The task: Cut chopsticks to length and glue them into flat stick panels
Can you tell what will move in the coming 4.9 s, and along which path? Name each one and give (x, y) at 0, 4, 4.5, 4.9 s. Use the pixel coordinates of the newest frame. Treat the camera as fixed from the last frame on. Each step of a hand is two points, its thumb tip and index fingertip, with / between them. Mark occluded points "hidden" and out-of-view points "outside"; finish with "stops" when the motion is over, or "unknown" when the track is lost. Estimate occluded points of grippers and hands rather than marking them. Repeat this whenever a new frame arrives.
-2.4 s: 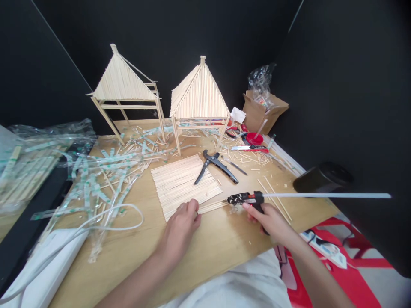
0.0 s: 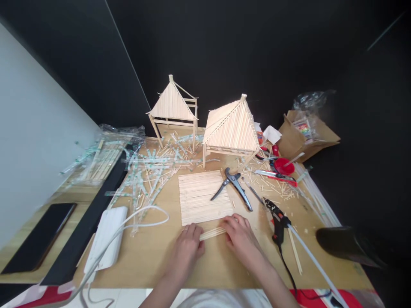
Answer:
bunch of wrapped chopsticks: hidden (67, 121) (29, 104) outside
left hand: (196, 242)/(203, 236) (82, 127)/(78, 127) (40, 103)/(36, 105) outside

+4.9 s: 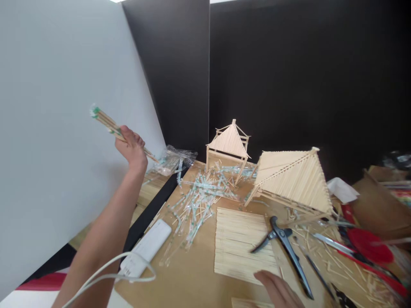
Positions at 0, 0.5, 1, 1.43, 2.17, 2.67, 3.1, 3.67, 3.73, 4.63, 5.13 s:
bunch of wrapped chopsticks: (125, 136) (108, 172) (162, 214) (218, 241) (223, 288) (223, 277) (198, 233) (204, 199) (206, 202) (196, 213) (196, 213)
chopstick pair with green-printed wrapper: hidden hidden hidden hidden hidden hidden hidden (232, 275) (234, 276) (259, 290) (230, 287)
chopstick pair with green-printed wrapper: hidden hidden hidden hidden hidden hidden hidden (244, 276) (250, 276) (268, 294) outside
left hand: (122, 126)/(137, 136) (90, 169)/(123, 179) (164, 192)/(167, 188) (222, 219)/(224, 214) (233, 264)/(233, 257) (234, 253)/(234, 246) (212, 232)/(204, 234) (207, 203)/(206, 201) (207, 206)/(207, 202) (270, 280)/(267, 274) (243, 265)/(233, 248)

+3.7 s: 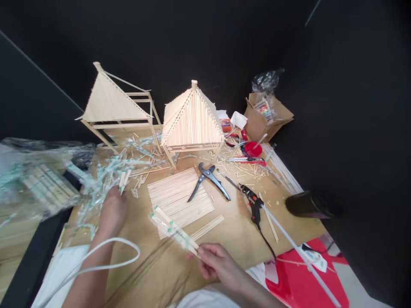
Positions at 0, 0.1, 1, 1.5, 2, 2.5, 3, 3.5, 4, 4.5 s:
bunch of wrapped chopsticks: (121, 189) (126, 191) (116, 211) stops
chopstick pair with green-printed wrapper: (171, 234) (173, 234) (195, 226) (172, 243) (153, 242) (135, 241) stops
chopstick pair with green-printed wrapper: (177, 229) (182, 225) (198, 226) (247, 252) (279, 230) (281, 225) (284, 221) (240, 247) (205, 217) (231, 254)
bare wooden chopstick pair: (271, 225) (271, 225) (271, 225) (271, 225) (271, 225) (271, 226) (279, 232) (233, 261) (200, 228) (222, 254)
left hand: (130, 191)/(127, 189) (132, 194)/(128, 190) (194, 218)/(195, 213) (174, 222)/(168, 213) (151, 223)/(143, 210) (189, 244)/(191, 230) (214, 245)/(217, 241) (241, 248)/(243, 240) (208, 227)/(214, 217) (218, 254)/(229, 250)
right hand: (199, 245)/(191, 261) (201, 244)/(196, 254) (208, 252)/(205, 253) (262, 266)/(258, 262) (282, 235)/(284, 230) (273, 230)/(275, 236) (281, 242)/(283, 247) (225, 275)/(230, 273) (204, 233)/(194, 234) (228, 264)/(220, 246)

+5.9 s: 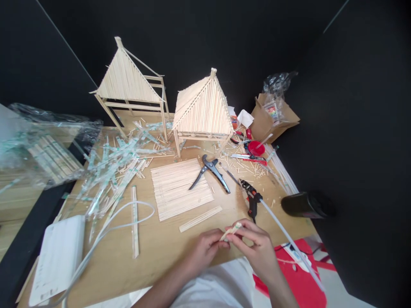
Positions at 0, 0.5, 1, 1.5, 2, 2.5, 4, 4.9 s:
chopstick pair with green-printed wrapper: (232, 229) (232, 234) (224, 219) (202, 214) (201, 221) (185, 207) (188, 194) (222, 220)
bare wooden chopstick pair: (225, 235) (221, 230) (218, 225) (198, 221) (170, 202) (162, 187) (181, 189) (215, 221)
left hand: (228, 242)/(232, 249) (223, 235)/(230, 237) (224, 240)/(227, 248) (208, 231)/(214, 233) (181, 205)/(187, 198) (173, 188)/(176, 185) (191, 192)/(195, 188) (220, 232)/(224, 229)
right hand: (230, 236)/(225, 232) (225, 236)/(220, 233) (224, 225)/(221, 221) (203, 212)/(201, 210) (199, 211)/(202, 220) (197, 223)/(199, 232) (193, 210)/(190, 210) (219, 225)/(214, 226)

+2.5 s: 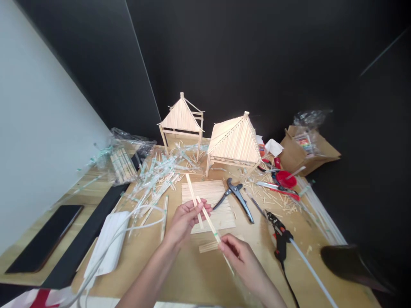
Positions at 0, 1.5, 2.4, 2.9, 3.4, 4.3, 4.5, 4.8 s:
chopstick pair with green-printed wrapper: (211, 224) (215, 212) (246, 249) (253, 263) (253, 261) (216, 232) (214, 231) (199, 208)
bare wooden chopstick pair: (194, 200) (209, 205) (238, 249) (246, 263) (248, 261) (213, 233) (210, 232) (197, 209)
black cutting pliers: (233, 191) (233, 191) (233, 191) (233, 191) (233, 191) (233, 191) (233, 190) (242, 192)
left hand: (204, 203)/(206, 201) (219, 210)/(222, 208) (243, 261)/(247, 261) (245, 269)/(248, 273) (250, 268)/(254, 272) (219, 232)/(225, 233) (217, 230)/(222, 230) (197, 198)/(199, 195)
right hand: (220, 243)/(221, 254) (218, 230)/(213, 229) (243, 252)/(238, 252) (243, 265)/(238, 257) (245, 262)/(239, 259) (217, 198)/(239, 189) (219, 200)/(239, 189) (237, 202)/(243, 194)

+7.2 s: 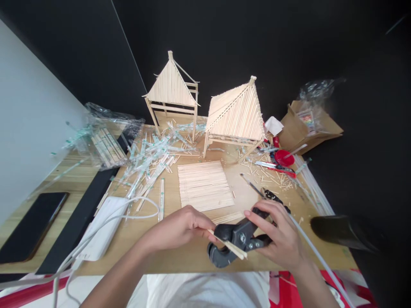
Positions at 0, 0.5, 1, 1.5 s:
chopstick pair with green-printed wrapper: (227, 243) (221, 233) (219, 230) (198, 224)
bare wooden chopstick pair: (225, 245) (220, 235) (217, 229) (194, 223)
black cutting pliers: (238, 239) (233, 232) (239, 224) (221, 202)
left hand: (216, 232)/(225, 248) (214, 226)/(220, 242) (225, 237)/(224, 248) (209, 217)/(207, 226)
right hand: (249, 230)/(244, 213) (249, 227)/(241, 210) (249, 229)/(246, 215) (225, 208)/(231, 208)

